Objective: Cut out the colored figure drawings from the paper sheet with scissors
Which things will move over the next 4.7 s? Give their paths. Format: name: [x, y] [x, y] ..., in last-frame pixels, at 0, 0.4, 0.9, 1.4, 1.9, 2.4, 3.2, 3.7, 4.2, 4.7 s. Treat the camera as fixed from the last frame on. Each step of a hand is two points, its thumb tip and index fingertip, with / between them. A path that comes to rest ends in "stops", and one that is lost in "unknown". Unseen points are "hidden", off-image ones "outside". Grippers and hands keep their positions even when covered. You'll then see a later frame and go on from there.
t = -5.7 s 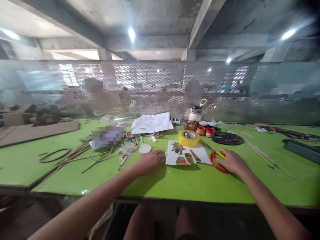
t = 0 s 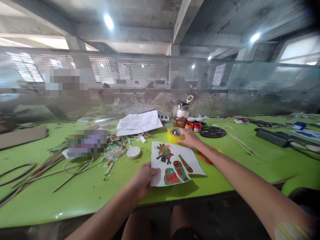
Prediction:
red and yellow scissors: [204, 155] [204, 155] [207, 154] [216, 161] [200, 194] [190, 203] [181, 197] [190, 195] [185, 194] [189, 195]
paper sheet with colored figure drawings: [173, 163] [164, 167] [168, 149] [166, 133] [154, 127] [155, 127] [158, 126] [158, 127] [162, 129] [161, 128]
yellow tape roll: [176, 135] [176, 144] stops
left hand: [163, 172]/[165, 163] [154, 179]/[156, 167] [157, 157]/[156, 151] [157, 141]/[155, 137] [140, 136]/[144, 131] [139, 135]/[142, 132] [141, 136]/[145, 132] [141, 136]/[145, 132] [144, 138]/[148, 134] [142, 137]/[147, 134]
right hand: [179, 136]/[178, 131] [199, 141]/[199, 137] [204, 151]/[204, 148] [212, 157]/[210, 152] [202, 182]/[192, 167] [185, 182]/[183, 175] [178, 175]/[179, 168] [187, 174]/[187, 167] [183, 164]/[182, 164] [186, 167]/[185, 163]

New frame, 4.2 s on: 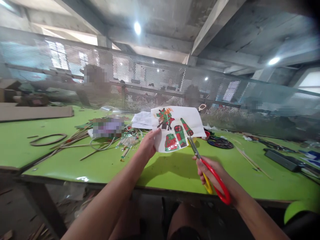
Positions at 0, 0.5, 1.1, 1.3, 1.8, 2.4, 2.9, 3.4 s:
red and yellow scissors: [206, 169] [209, 170] [209, 166] [210, 166] [210, 166] [211, 168] stops
paper sheet with colored figure drawings: [174, 128] [174, 126] [176, 129] [176, 129] [177, 131] [179, 134] [181, 136] [183, 140]
left hand: [161, 130]/[164, 128] [160, 129]/[163, 128] [161, 130]/[164, 129] [161, 131]/[165, 129] [163, 133]/[165, 132] [165, 135]/[166, 135] [167, 137]/[169, 136] [170, 139]/[171, 140]
right hand: [196, 158]/[191, 160] [199, 160]/[195, 161] [201, 154]/[196, 159] [201, 154]/[196, 159] [200, 159]/[197, 158] [201, 161]/[198, 160] [202, 158]/[197, 159] [205, 159]/[204, 169]

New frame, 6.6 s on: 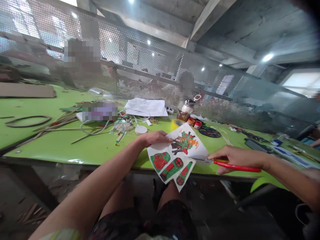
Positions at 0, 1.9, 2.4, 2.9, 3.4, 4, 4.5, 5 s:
red and yellow scissors: [222, 165] [214, 163] [213, 163] [212, 164] [213, 164] [210, 166] [211, 169] [211, 169]
paper sheet with colored figure drawings: [177, 154] [177, 155] [178, 155] [177, 155] [178, 156] [179, 158] stops
right hand: [219, 175]/[206, 161] [211, 173]/[206, 165] unknown

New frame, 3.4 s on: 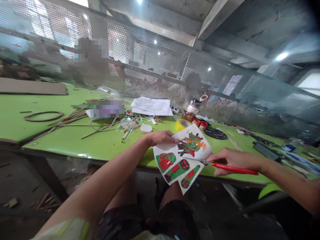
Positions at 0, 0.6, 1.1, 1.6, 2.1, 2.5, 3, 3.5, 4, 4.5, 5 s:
red and yellow scissors: [219, 166] [216, 168] [217, 171] [216, 171] [220, 174] [221, 179] [223, 176] [220, 174] [217, 171] [212, 163] [210, 161]
paper sheet with colored figure drawings: [183, 156] [184, 158] [184, 160] [183, 159] [185, 155] [186, 150] [191, 144] [191, 143] [190, 144] [188, 140] [189, 141]
left hand: [180, 143]/[176, 148] [183, 144]/[178, 149] [183, 146]/[179, 151] [182, 145]/[178, 150] [182, 142]/[179, 148] [182, 138]/[179, 145] [181, 134]/[180, 141] [181, 134]/[182, 140] [183, 135]/[182, 141] [179, 132]/[179, 139] [180, 132]/[179, 139]
right hand: [216, 176]/[206, 167] [212, 178]/[204, 174] [212, 181]/[203, 171] [211, 181]/[203, 172] [211, 181]/[201, 173] [209, 183]/[202, 179] [210, 181]/[199, 169] [207, 175]/[199, 167] [204, 171]/[194, 164] [201, 164]/[195, 164] [200, 163]/[203, 165]

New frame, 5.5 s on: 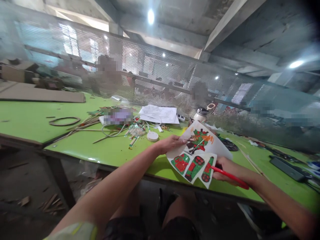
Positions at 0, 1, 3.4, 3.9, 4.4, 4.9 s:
red and yellow scissors: [221, 173] [208, 175] [187, 164] [184, 162] stops
paper sheet with colored figure drawings: [196, 151] [176, 124] hidden [175, 125] [171, 122] [170, 122]
left hand: [187, 142]/[187, 149] [170, 122]/[172, 124] unknown
right hand: [210, 178]/[203, 174] [198, 179]/[191, 170] [179, 160]/[177, 159] [175, 155]/[174, 157] stops

